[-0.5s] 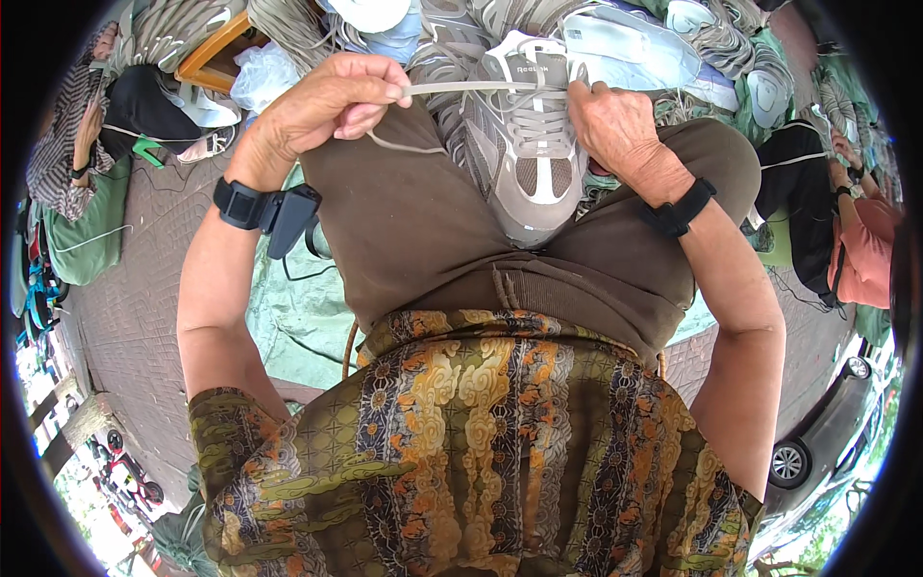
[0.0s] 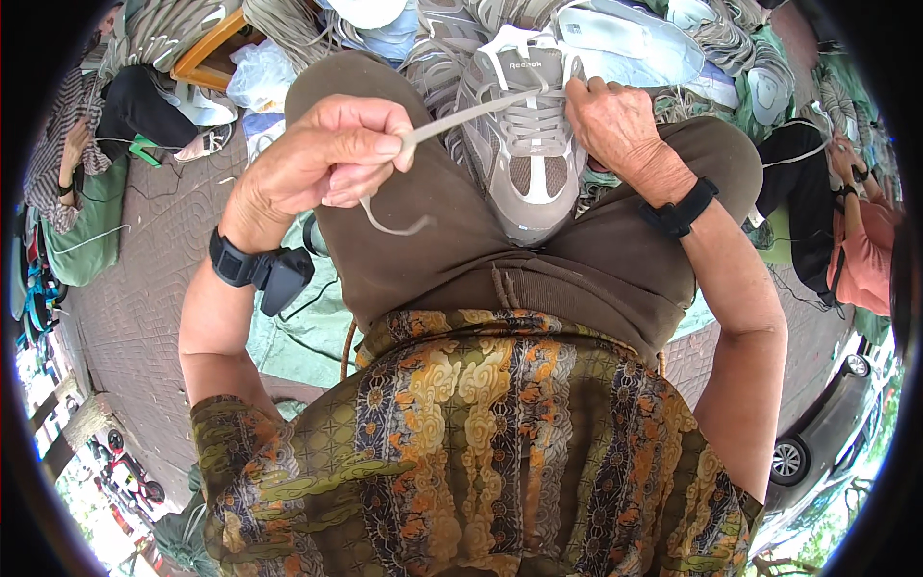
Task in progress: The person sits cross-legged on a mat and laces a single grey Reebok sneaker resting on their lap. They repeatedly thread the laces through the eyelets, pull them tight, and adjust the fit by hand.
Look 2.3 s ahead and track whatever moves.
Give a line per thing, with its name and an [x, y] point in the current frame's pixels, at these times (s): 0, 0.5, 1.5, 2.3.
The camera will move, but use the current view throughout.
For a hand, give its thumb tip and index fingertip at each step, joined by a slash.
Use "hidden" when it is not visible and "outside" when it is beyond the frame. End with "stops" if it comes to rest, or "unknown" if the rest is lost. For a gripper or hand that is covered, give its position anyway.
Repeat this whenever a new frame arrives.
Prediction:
flat grey shoelace: [444, 124] [410, 85] [463, 86] [537, 82]
left hand: [393, 136]/[394, 158] [344, 86]/[354, 88] [413, 76]/[421, 64] [496, 94]/[507, 83]
right hand: [578, 101]/[587, 101] [568, 109]/[579, 109] [567, 83]/[557, 64] [603, 84]/[600, 78]

